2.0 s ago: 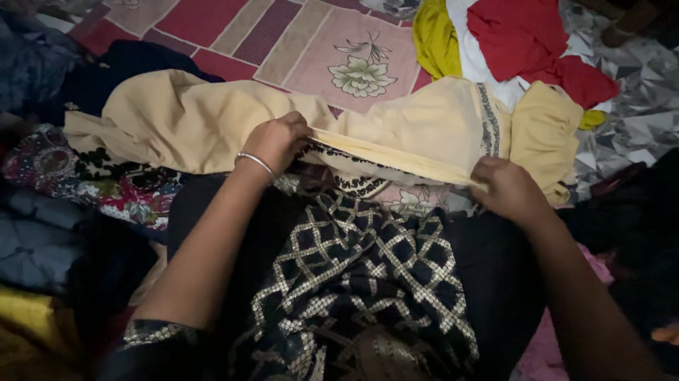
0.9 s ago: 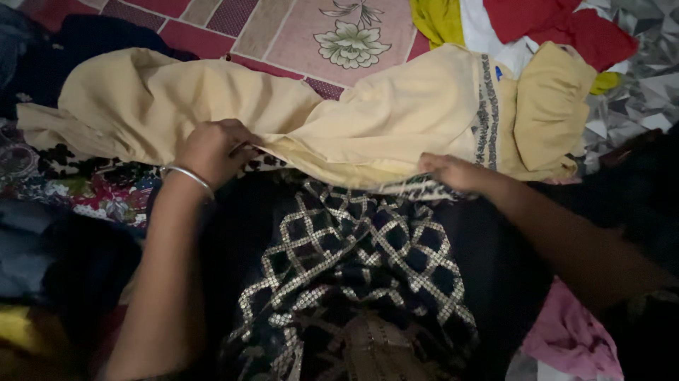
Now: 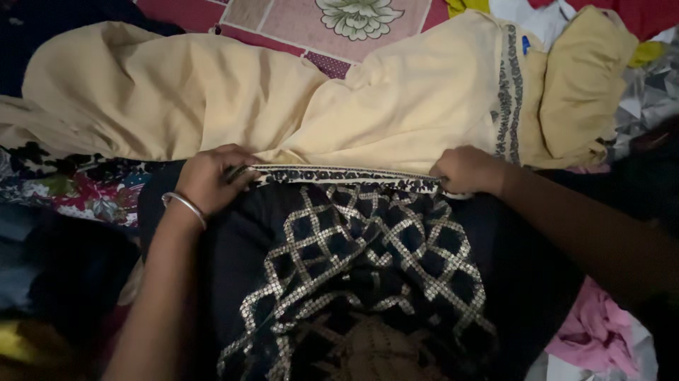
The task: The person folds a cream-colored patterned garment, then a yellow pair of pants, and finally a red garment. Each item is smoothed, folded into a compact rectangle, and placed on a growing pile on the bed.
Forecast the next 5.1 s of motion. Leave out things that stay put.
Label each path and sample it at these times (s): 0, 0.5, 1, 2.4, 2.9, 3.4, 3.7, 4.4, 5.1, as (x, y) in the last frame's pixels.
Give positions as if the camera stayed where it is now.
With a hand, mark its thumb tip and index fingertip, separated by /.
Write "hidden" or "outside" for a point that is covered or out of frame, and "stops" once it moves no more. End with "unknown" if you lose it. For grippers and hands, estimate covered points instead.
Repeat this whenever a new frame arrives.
cream garment with black embroidery: (308, 108) (307, 106) (305, 102) (315, 97) (318, 64) outside outside (355, 25) (349, 38)
left hand: (257, 176)/(255, 164) (255, 187)/(263, 172) (239, 153)/(245, 141) (213, 137)/(214, 115) outside outside (190, 44)/(207, 18) (185, 74)/(156, 51) (170, 97)/(148, 68)
right hand: (453, 186)/(444, 188) (437, 173)/(430, 173) (437, 175)/(437, 172) (602, 156)/(610, 146) (544, 24)/(523, 30) outside (520, 87)/(510, 80) (551, 106)/(552, 79) (578, 148)/(582, 128)

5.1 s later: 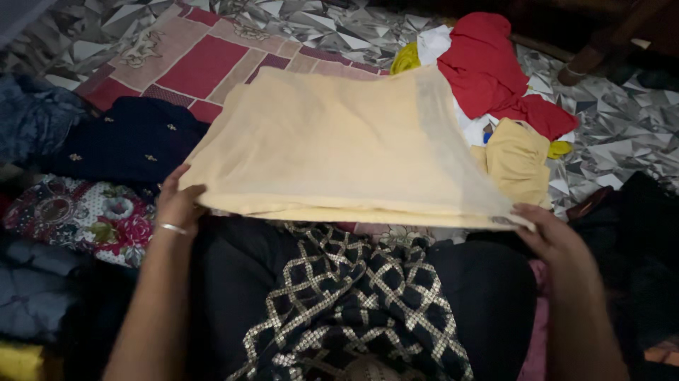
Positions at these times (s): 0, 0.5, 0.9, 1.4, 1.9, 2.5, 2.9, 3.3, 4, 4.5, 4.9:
cream garment with black embroidery: (339, 148) (349, 158) (348, 154) (336, 140) (339, 134) (351, 159) (355, 143) (315, 136) (285, 131) (295, 136) (294, 138)
left hand: (202, 189)/(188, 168) (208, 177)/(198, 158) (242, 85)/(241, 85) (271, 99)/(257, 84) (316, 162)/(311, 174) (278, 168)/(259, 171) (264, 172)/(222, 146) (236, 116)/(230, 111) (209, 112)/(209, 100) (217, 134)/(223, 120) (205, 130)/(218, 117)
right hand: (523, 226)/(522, 210) (549, 244)/(546, 224) (509, 144)/(507, 142) (443, 127)/(468, 114) (433, 186)/(419, 170) (461, 221)/(463, 212) (306, 156)/(291, 141) (259, 117)/(265, 120) (243, 90)/(245, 78) (240, 95)/(257, 120) (252, 105)/(251, 107)

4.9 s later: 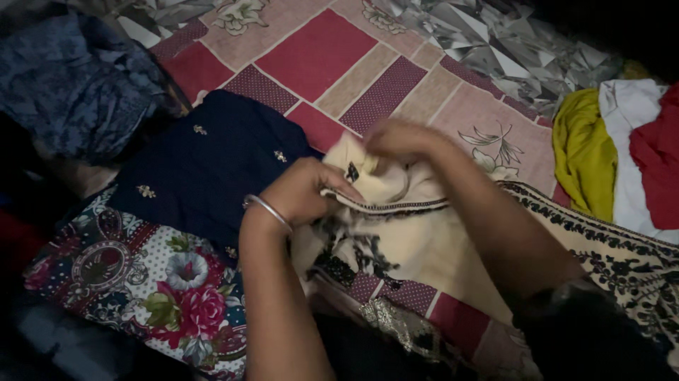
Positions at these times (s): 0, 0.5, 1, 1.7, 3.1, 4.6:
cream garment with black embroidery: (440, 241) (431, 231) (429, 218) (431, 225) (426, 203) (455, 236)
left hand: (331, 208)/(359, 197) (318, 190)/(336, 178) (314, 189)/(330, 169) (300, 154)/(286, 130) (313, 178)/(309, 166) (349, 175)/(355, 155)
right hand: (376, 152)/(372, 152) (372, 145)/(367, 132) (379, 98)/(378, 97) (376, 161)/(367, 149) (398, 106)/(398, 106) (462, 223)/(464, 214)

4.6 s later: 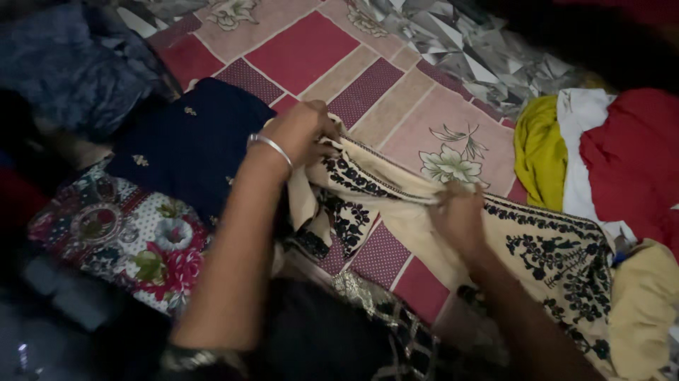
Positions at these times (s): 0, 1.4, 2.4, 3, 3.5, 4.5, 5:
cream garment with black embroidery: (424, 217) (476, 257) (428, 254) (379, 205) (396, 188) (402, 194) (400, 200)
left hand: (329, 156)/(336, 139) (271, 288)/(280, 271) (188, 296)/(186, 269) (185, 46)/(178, 17) (289, 52)/(266, 47) (223, 58)/(202, 55) (252, 83)/(240, 74)
right hand: (434, 209)/(437, 201) (568, 193)/(558, 189) (555, 195)/(561, 198) (512, 196)/(509, 199) (395, 213)/(405, 197) (341, 201)/(333, 176) (338, 199)/(333, 168)

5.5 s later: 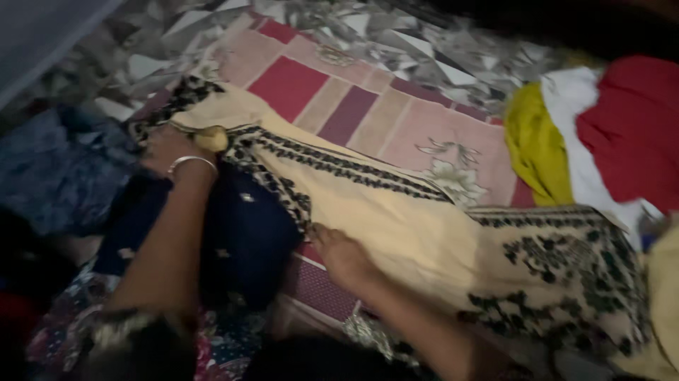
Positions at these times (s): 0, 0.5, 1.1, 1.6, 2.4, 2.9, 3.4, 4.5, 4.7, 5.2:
cream garment with black embroidery: (398, 228) (391, 228) (385, 229) (389, 233) (357, 226) (412, 228) (411, 242) (413, 248) (410, 244) (410, 250)
left hand: (212, 152)/(180, 138) (478, 352)/(483, 302) (549, 360)/(562, 321) (554, 369)/(559, 331) (446, 281)/(410, 258) (486, 321)/(470, 279) (443, 332)/(445, 317) (523, 378)/(525, 335) outside/(519, 340) (485, 268)/(502, 284)
right hand: (331, 254)/(313, 228) (514, 302)/(505, 285) (580, 293)/(599, 281) (594, 315)/(603, 313) (518, 269)/(527, 267) (610, 287)/(627, 287) (603, 316)/(605, 316) (574, 309)/(590, 311) (559, 326)/(564, 322) (530, 282)/(538, 252)

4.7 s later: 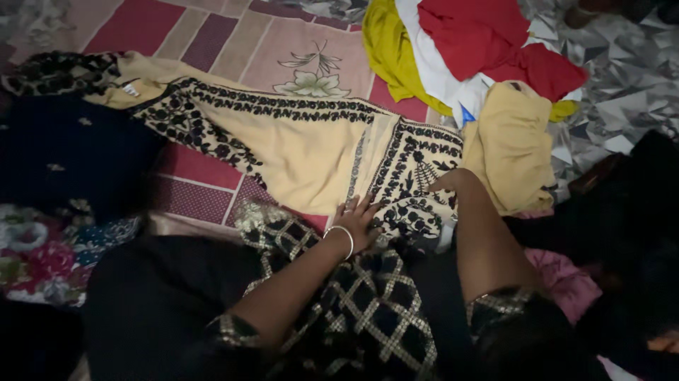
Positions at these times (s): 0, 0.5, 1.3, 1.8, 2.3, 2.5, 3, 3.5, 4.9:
cream garment with black embroidery: (292, 148) (271, 143) (254, 120) (256, 125) (253, 126) (285, 138) (322, 156) (287, 142) (276, 137)
left hand: (383, 235)/(381, 202) (337, 145)/(363, 162) (300, 182)/(295, 168) (360, 230)/(361, 178) (362, 204)/(350, 166) (398, 206)/(393, 171) (401, 240)/(403, 203) (257, 142)/(242, 125) (226, 129)/(227, 124)
right hand: (431, 195)/(439, 193) (370, 148)/(377, 124) (377, 150)/(382, 149) (407, 106)/(409, 104) (371, 146)/(369, 140) (418, 150)/(419, 150) (418, 141)/(429, 128) (323, 165)/(328, 138) (230, 167)/(229, 159)

